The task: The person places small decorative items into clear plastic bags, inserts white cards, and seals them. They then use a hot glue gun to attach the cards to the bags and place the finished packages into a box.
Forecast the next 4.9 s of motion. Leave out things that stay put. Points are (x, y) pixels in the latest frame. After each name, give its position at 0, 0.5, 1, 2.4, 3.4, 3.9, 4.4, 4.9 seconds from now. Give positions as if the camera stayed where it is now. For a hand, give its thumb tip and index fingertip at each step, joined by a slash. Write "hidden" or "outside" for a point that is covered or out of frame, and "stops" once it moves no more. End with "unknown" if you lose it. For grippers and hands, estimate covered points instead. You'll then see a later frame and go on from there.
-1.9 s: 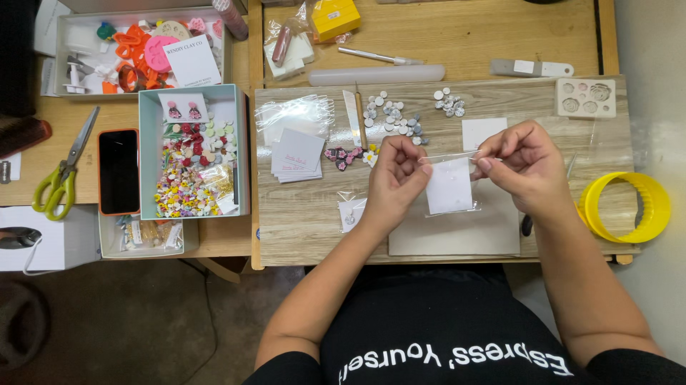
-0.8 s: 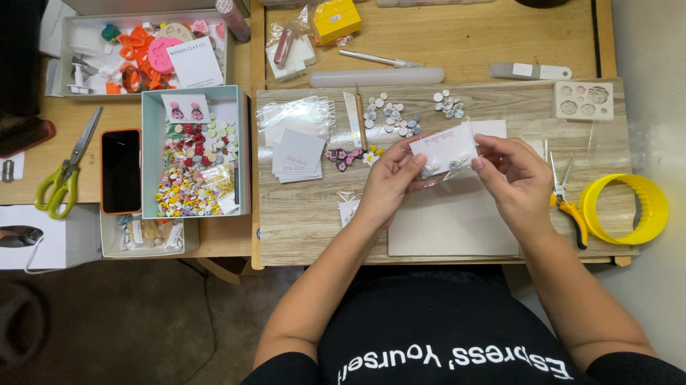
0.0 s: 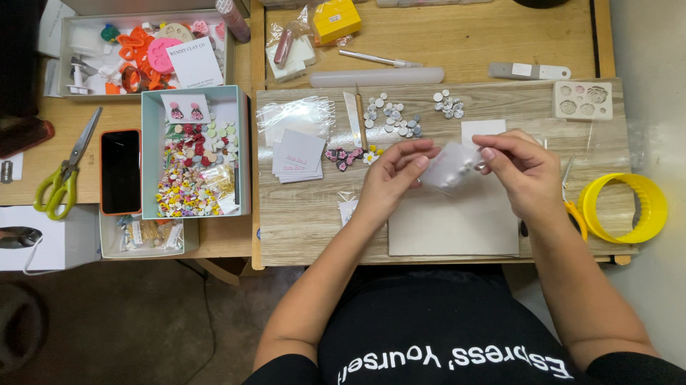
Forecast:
bagged white card with earrings: (450, 168) (442, 158) (385, 193) (370, 195) (344, 199) stops
empty clear plastic bag: hidden hidden (581, 152) (581, 152) hidden hidden (598, 145) (648, 129)
left hand: (426, 160)/(428, 139) (418, 161)/(413, 151) (351, 185)/(345, 167) (380, 217)/(358, 166) (590, 170)/(626, 116) (602, 182)/(634, 136) (593, 181)/(629, 140) (602, 167)/(612, 152)
right hand: (485, 150)/(480, 137) (469, 159)/(466, 139) (403, 192)/(399, 165) (372, 197)/(371, 172) (606, 138)/(617, 123) (575, 159)/(603, 128) (591, 153)/(599, 127) (673, 125)/(681, 110)

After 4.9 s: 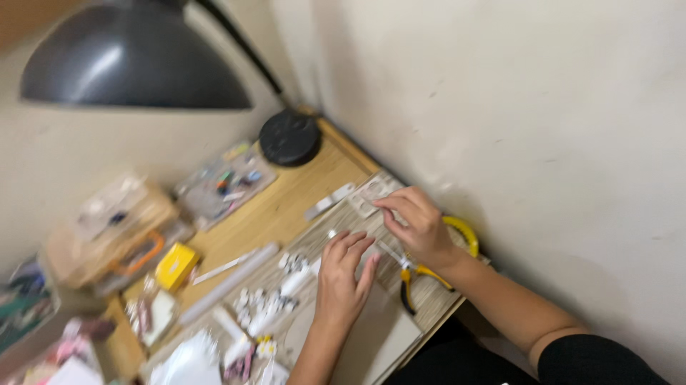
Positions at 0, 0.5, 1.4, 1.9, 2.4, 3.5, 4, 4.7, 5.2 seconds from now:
empty clear plastic bag: (370, 222) (287, 328) (298, 332) (308, 327) (306, 347) (294, 341) (285, 337) (298, 334) (293, 338)
left hand: (375, 255)/(373, 240) (278, 313)/(291, 302) (263, 331)/(273, 322) (260, 343)/(215, 337) (296, 332)/(297, 329) (305, 332)/(304, 320) (300, 340)/(300, 335) (307, 344)/(305, 343) (299, 342)/(282, 327)
right hand: (384, 207)/(376, 202) (300, 332)/(296, 334) (320, 302)/(313, 295) (318, 311)/(312, 293) (305, 326)/(298, 321) (304, 328)/(302, 328) (297, 339)/(296, 332) (319, 323)/(323, 321) (313, 333)/(317, 334)

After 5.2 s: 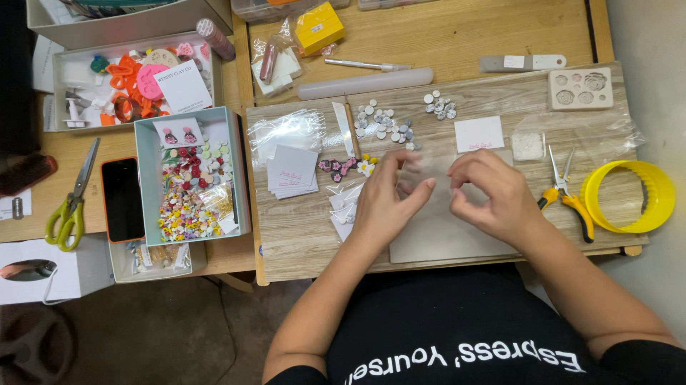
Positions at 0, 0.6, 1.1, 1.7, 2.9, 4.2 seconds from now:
empty clear plastic bag: (427, 176) (431, 175) (430, 181) (431, 182) (445, 181) (434, 191)
left hand: (433, 185)/(416, 160) (433, 186)/(430, 149) (430, 190)/(434, 154) (432, 191)/(441, 159) (431, 192)/(432, 157) (458, 216)/(443, 171)
right hand: (448, 185)/(452, 189) (447, 192)/(450, 196) (440, 183)/(442, 182) (441, 185)/(440, 173) (469, 171)/(481, 170) (451, 181)/(453, 172)

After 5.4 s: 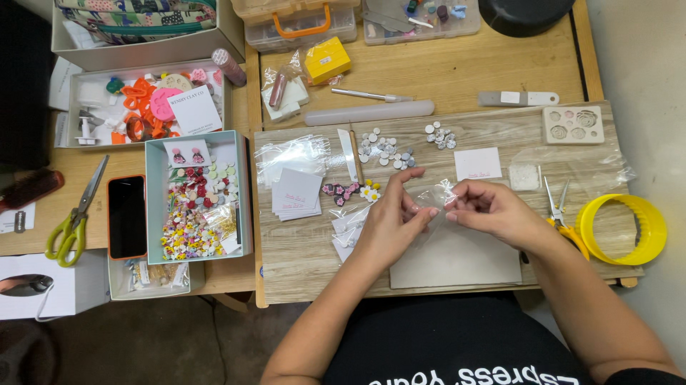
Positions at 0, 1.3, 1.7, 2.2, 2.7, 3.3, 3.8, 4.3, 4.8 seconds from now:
empty clear plastic bag: (437, 200) (447, 227) (451, 226) (450, 229) (452, 222) (448, 222) (449, 224) (451, 217) (449, 215)
white card with pink lettering: (477, 164) (477, 164) (477, 164) (477, 164) (470, 164) (466, 165) (463, 162) (461, 162) (458, 151)
left hand: (431, 213)/(420, 172) (449, 246)/(436, 190) (450, 241)/(441, 195) (446, 241)/(443, 205) (444, 248)/(443, 195) (458, 259)/(442, 186) (459, 255)/(443, 180) (465, 250)/(454, 174) (461, 239)/(447, 169)
right hand: (450, 218)/(450, 207) (449, 213)/(436, 202) (471, 225)/(447, 220) (469, 225)/(442, 226) (478, 176)/(470, 159) (473, 176)/(462, 149) (464, 178)/(458, 145) (464, 178)/(458, 151) (468, 158)/(458, 145)

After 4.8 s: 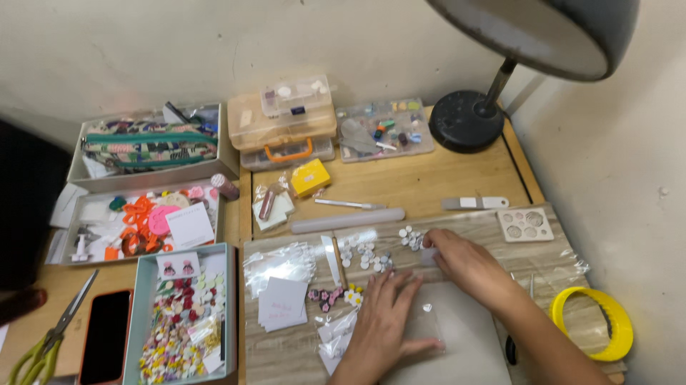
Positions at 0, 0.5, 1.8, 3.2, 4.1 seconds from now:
empty clear plastic bag: (427, 323) (415, 338) stops
white card with pink lettering: (429, 255) (406, 321) (396, 344) (359, 304) (348, 303)
left hand: (442, 346)/(419, 277) (406, 327)/(399, 329) (386, 342)/(383, 334) (353, 301)/(357, 295) (338, 301)/(338, 286)
right hand: (439, 260)/(428, 248) (406, 323)/(410, 317) (409, 331)/(405, 328) (359, 246)/(366, 245) (399, 297)/(397, 291)

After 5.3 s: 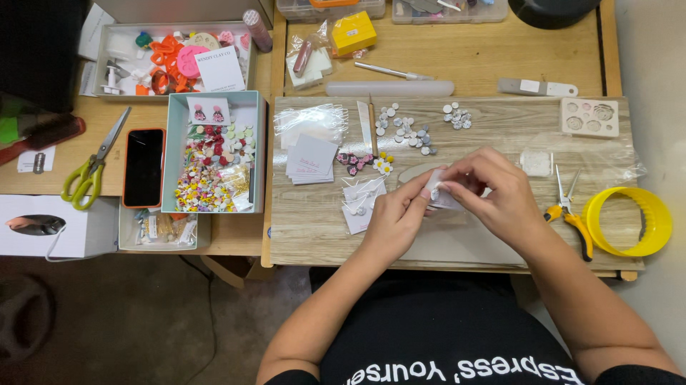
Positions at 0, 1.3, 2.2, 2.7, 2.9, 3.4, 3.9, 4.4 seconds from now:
white card with pink lettering: (442, 191) (409, 189) (392, 187) (380, 173) (381, 169) (377, 167) (389, 169) (428, 179)
small round white stud earring: (432, 192) (413, 144) hidden hidden hidden hidden hidden hidden
small round grey stud earring: hidden hidden hidden hidden hidden (387, 117) (422, 144) (434, 187)
left hand: (421, 191)/(437, 172) (400, 182)/(404, 175) (385, 184)/(385, 173) (367, 164)/(373, 159) (368, 161)/(376, 157) (364, 159)/(370, 154) (375, 166)/(380, 153) (415, 172)/(423, 163)
right hand: (444, 180)/(447, 174) (418, 150)/(416, 144) (409, 148)/(409, 142) (387, 121)/(380, 113) (384, 119)/(378, 111) (385, 113)/(387, 112) (434, 144)/(433, 141) (448, 179)/(448, 175)

